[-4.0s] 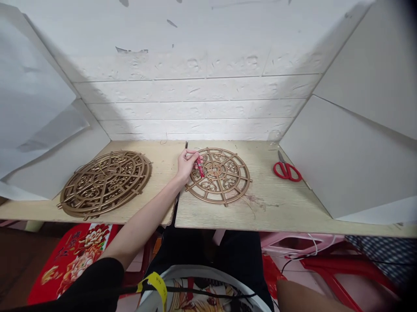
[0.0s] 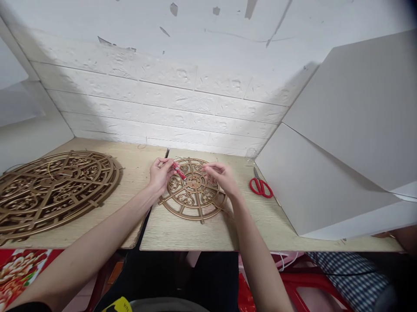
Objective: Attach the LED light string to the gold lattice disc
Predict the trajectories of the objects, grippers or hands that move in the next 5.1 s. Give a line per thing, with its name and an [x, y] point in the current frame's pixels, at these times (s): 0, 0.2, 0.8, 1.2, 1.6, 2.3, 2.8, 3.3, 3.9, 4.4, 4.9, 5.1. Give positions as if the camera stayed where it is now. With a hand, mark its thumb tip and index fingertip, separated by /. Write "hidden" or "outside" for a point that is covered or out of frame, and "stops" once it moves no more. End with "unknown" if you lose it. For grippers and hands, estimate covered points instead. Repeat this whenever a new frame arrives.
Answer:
right hand: [204, 170]/[202, 169] [207, 177]/[204, 177] [204, 191]/[199, 191] [204, 187]/[201, 189] [203, 187]/[201, 189] [204, 167]/[205, 168] [229, 157]/[231, 161] [244, 157]/[246, 160] [204, 171]/[204, 169] [185, 183]/[187, 178] [185, 184]/[186, 182] [185, 185]/[186, 184]

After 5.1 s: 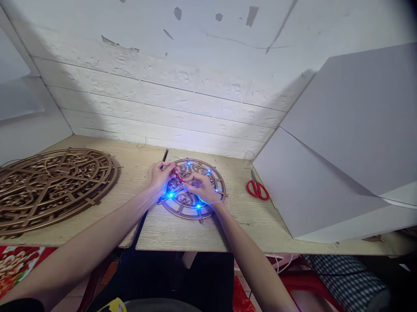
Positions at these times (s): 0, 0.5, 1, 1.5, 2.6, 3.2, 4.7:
right hand: [183, 185]/[184, 184] [187, 180]/[187, 178] [199, 173]/[198, 173] [184, 183]/[183, 178] stops

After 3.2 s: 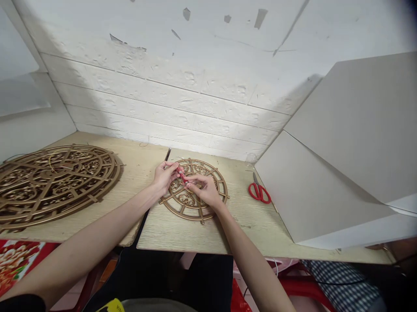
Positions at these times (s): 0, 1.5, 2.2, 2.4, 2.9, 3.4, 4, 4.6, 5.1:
thin wire LED light string: [191, 187] [191, 187] [191, 187] [191, 187] [192, 186] [193, 184] [200, 183] stops
left hand: [180, 164]/[174, 165] [180, 163]/[174, 164] [181, 162]/[173, 164] [180, 163]/[173, 164] [177, 162]/[170, 164] [174, 163]/[170, 163] stops
right hand: [186, 185]/[183, 179] [187, 185]/[184, 180] [188, 187]/[185, 185] [187, 186]/[184, 182] [187, 181]/[189, 180] [188, 179]/[190, 182] [216, 171]/[212, 175] [215, 167]/[214, 167] [215, 166]/[213, 167]

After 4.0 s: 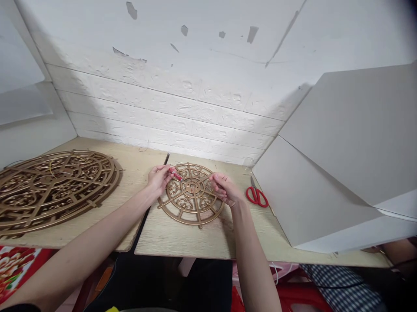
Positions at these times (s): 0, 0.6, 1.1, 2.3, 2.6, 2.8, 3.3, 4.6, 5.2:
thin wire LED light string: [197, 187] [197, 185] [198, 186] [190, 188] stops
left hand: [170, 166]/[168, 166] [171, 166]/[167, 166] [171, 166]/[167, 167] [174, 168]/[170, 169] [175, 168]/[170, 169] [176, 168]/[170, 170] [177, 167]/[174, 168] stops
right hand: [214, 176]/[209, 179] [212, 172]/[211, 172] [212, 171]/[210, 171] [186, 183]/[187, 185] [185, 184]/[180, 180] [186, 184]/[180, 183] [184, 187]/[180, 182] [188, 186]/[184, 181] [187, 187]/[184, 184]

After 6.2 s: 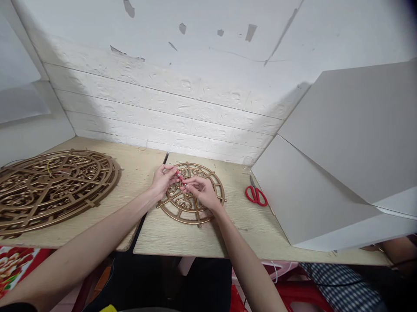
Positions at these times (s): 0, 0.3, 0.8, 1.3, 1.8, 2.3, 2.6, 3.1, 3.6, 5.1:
thin wire LED light string: [190, 189] [188, 190] [189, 190] [188, 190] [189, 190] [189, 190] [195, 184] [197, 184] [198, 185] [192, 185]
right hand: [186, 186]/[183, 183] [186, 186]/[184, 185] [186, 186]/[184, 183] [185, 187]/[181, 182] [185, 187]/[179, 182] [187, 186]/[183, 182] [202, 174]/[200, 170] [221, 166]/[223, 167] [223, 166]/[224, 166] [194, 179]/[193, 176]

